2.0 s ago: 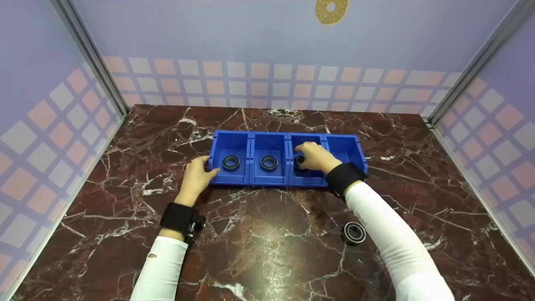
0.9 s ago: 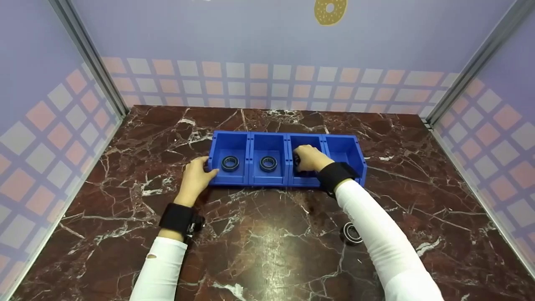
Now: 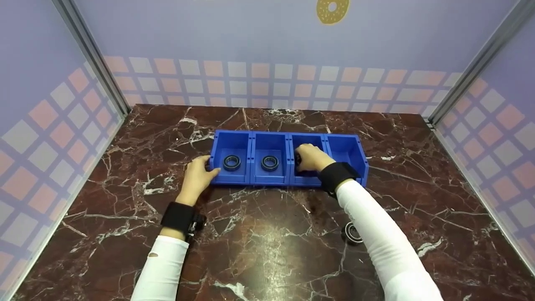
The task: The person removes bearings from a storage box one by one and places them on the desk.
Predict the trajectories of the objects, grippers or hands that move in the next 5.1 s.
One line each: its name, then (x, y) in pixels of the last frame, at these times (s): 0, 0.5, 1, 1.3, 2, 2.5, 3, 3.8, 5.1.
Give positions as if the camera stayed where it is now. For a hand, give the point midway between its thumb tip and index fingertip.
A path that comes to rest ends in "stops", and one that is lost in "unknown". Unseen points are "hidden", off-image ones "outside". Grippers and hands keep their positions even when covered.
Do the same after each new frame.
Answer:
black and silver ball bearing: (301, 160) (301, 160) (301, 158) (302, 156) (304, 153) (305, 151) (306, 150) (308, 148) (313, 156)
right hand: (297, 162) (297, 162) (297, 160) (297, 159) (297, 156) (297, 153) (297, 150) (299, 149) (305, 156)

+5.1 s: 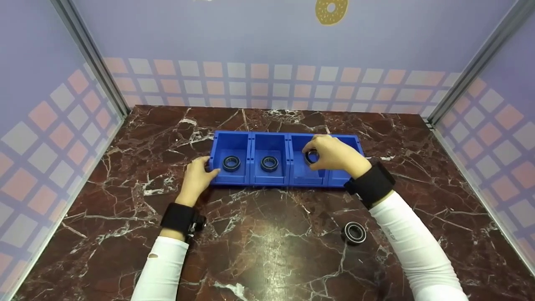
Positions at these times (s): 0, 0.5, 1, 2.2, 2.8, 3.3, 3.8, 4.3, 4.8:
black and silver ball bearing: (313, 156) (314, 164) (314, 173) (315, 200) (314, 216) (313, 227) (312, 232) stops
right hand: (304, 157) (306, 165) (306, 175) (306, 202) (308, 217) (307, 227) (308, 232) stops

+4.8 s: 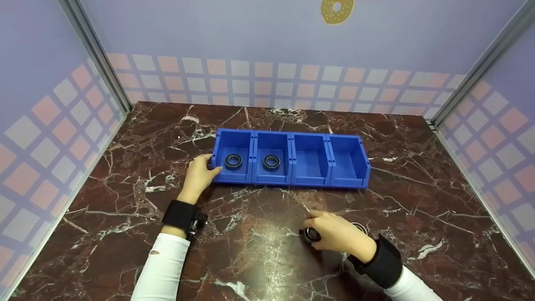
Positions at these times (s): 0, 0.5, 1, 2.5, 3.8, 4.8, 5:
right hand: (306, 234) (305, 233) (305, 233) (316, 211) (356, 180) (366, 165) (365, 165)

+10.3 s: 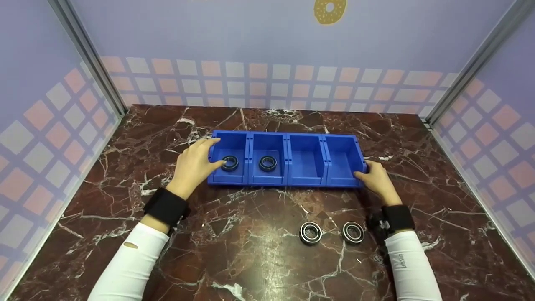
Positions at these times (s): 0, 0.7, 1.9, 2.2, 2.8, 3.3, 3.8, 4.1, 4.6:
left hand: (220, 147) (237, 144) (272, 151) (273, 154) (274, 161) (271, 160) stops

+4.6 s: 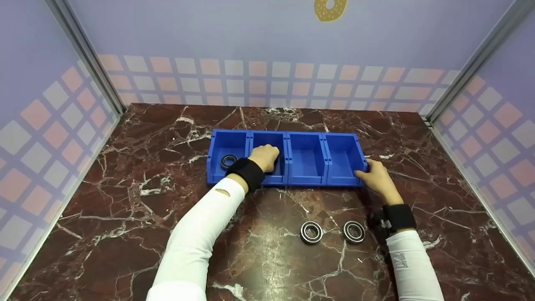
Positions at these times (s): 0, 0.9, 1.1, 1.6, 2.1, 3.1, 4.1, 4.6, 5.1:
black and silver ball bearing: hidden hidden hidden (272, 162) (273, 156) (274, 149) (273, 153) (273, 159) (271, 167)

